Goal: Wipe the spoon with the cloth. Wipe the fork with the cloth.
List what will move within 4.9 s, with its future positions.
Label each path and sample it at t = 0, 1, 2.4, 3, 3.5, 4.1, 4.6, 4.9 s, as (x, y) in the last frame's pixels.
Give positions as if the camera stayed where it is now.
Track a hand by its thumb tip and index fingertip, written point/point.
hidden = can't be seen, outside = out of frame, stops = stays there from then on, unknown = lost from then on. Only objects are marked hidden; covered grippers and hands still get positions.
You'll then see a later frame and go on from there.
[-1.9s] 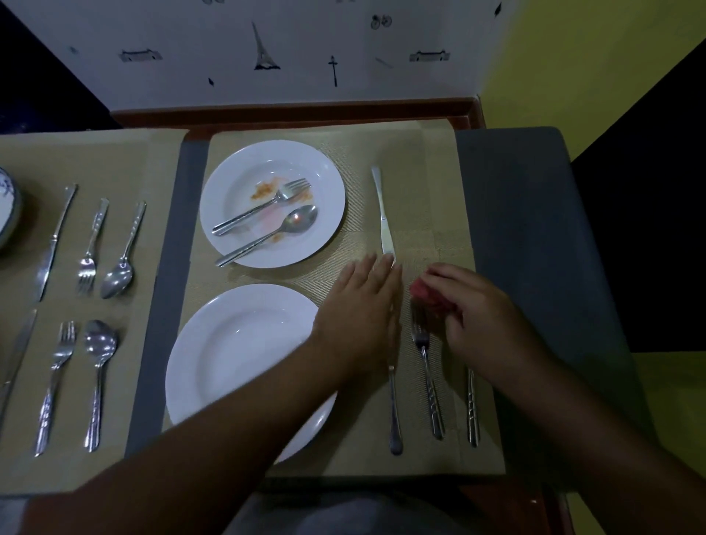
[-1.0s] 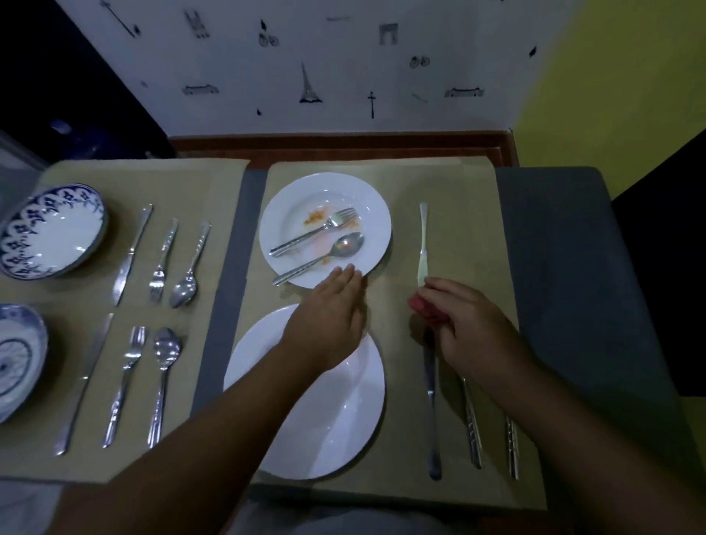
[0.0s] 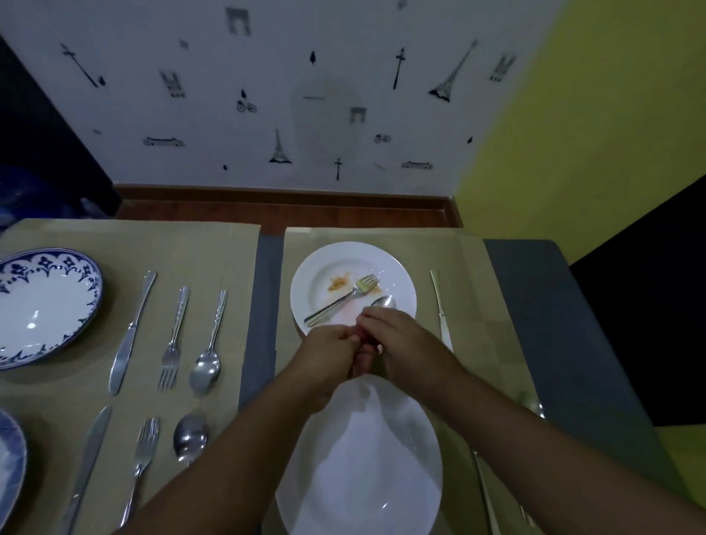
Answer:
red cloth: (365, 343) (361, 299) (407, 330) (462, 346) (476, 355) (547, 334) (546, 339) (532, 333)
metal spoon: (373, 308) (349, 317) (357, 352) (424, 327) (438, 344) (502, 324) (498, 317) (495, 317)
left hand: (353, 338)/(372, 343) (345, 341)/(354, 324) (368, 365)/(370, 357) (414, 330)/(433, 324) (444, 350)/(432, 337) (501, 329)/(500, 319) (499, 315)/(497, 311) (491, 308)/(480, 304)
right hand: (357, 357)/(360, 340) (380, 310)/(355, 291) (424, 339)/(400, 316) (479, 357)/(453, 332) (494, 367)/(470, 336) (567, 344)/(547, 327) (572, 349)/(545, 320) (556, 344)/(532, 317)

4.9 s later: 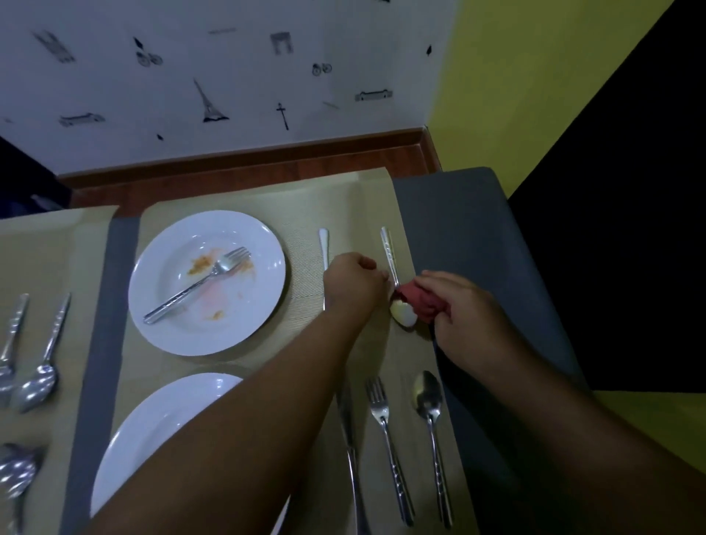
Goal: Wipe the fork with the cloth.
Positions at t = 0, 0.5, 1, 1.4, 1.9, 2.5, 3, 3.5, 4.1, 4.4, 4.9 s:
red cloth: (418, 299) (264, 290) (214, 286) (187, 285) (157, 315) (238, 274) (225, 320) (240, 331) (282, 327) (315, 316) (405, 298)
metal fork: (199, 285) (199, 285) (188, 286) (171, 310) (169, 322) (174, 326) (155, 302) (180, 331) (231, 326) (282, 340) (360, 295)
left hand: (384, 270)/(375, 266) (218, 287)/(215, 277) (168, 302)/(178, 302) (140, 334)/(163, 335) (142, 321)/(167, 323) (165, 350)/(172, 351) (127, 305)/(156, 309) (160, 311)/(164, 297) (217, 317)/(230, 296) (271, 313)/(279, 300) (357, 283)/(357, 268)
right hand: (445, 312)/(419, 278) (278, 301)/(256, 280) (243, 297)/(208, 266) (210, 299)/(184, 279) (161, 325)/(165, 312) (254, 282)/(236, 248) (246, 332)/(219, 297) (258, 342)/(229, 313) (300, 340)/(265, 315) (333, 327)/(302, 301) (419, 304)/(404, 274)

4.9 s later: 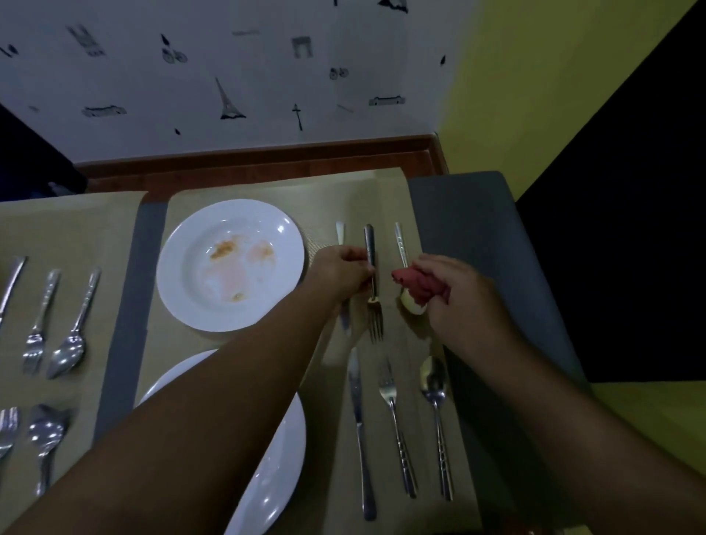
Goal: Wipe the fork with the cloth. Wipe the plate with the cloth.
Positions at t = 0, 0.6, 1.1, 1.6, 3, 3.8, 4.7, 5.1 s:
red cloth: (418, 283) (416, 300) (273, 299) (220, 292) (143, 431) (97, 429) (95, 491) (119, 500)
white plate: (231, 265) (231, 265) (231, 265) (230, 267) (212, 415) (214, 423) (195, 383) (200, 387)
left hand: (371, 271)/(371, 258) (364, 258)/(351, 249) (145, 301)/(141, 295) (159, 289)/(173, 280) (76, 441)/(107, 416) (76, 445)/(107, 419) (59, 414)/(96, 394) (68, 411)/(105, 389)
right hand: (431, 289)/(418, 262) (439, 310)/(414, 287) (301, 309)/(269, 279) (238, 294)/(206, 268) (100, 498)/(99, 471) (117, 430)/(68, 423) (122, 507)/(69, 484) outside/(108, 520)

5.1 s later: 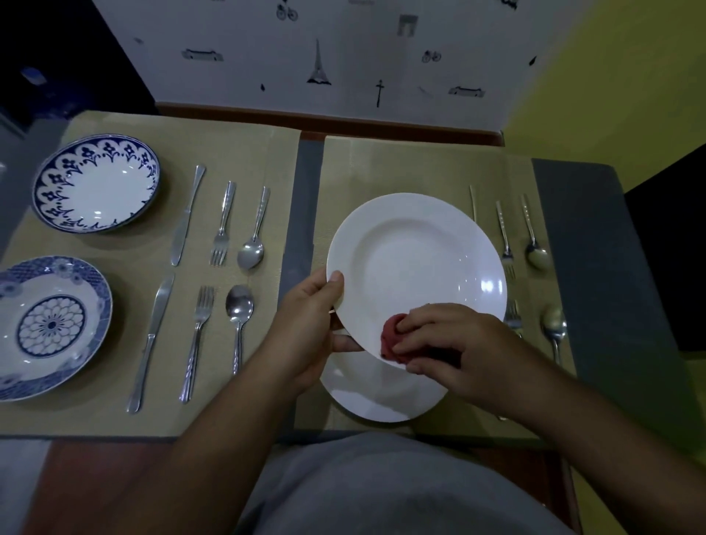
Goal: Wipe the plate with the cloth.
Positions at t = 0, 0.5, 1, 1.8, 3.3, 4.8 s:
red cloth: (397, 338) (409, 293) (404, 291) (402, 245) (406, 194) (635, 375)
white plate: (416, 281) (405, 270) (414, 291) (382, 269) (385, 184) (442, 202)
left hand: (339, 275)/(357, 266) (333, 267)/(350, 257) (337, 290)/(355, 278) (314, 282)/(333, 267) (330, 205)/(336, 202) (592, 323)/(567, 297)
right hand: (409, 371)/(392, 349) (424, 313)/(407, 294) (417, 309)/(404, 307) (418, 254)/(401, 255) (416, 195)/(404, 183) (622, 367)/(629, 336)

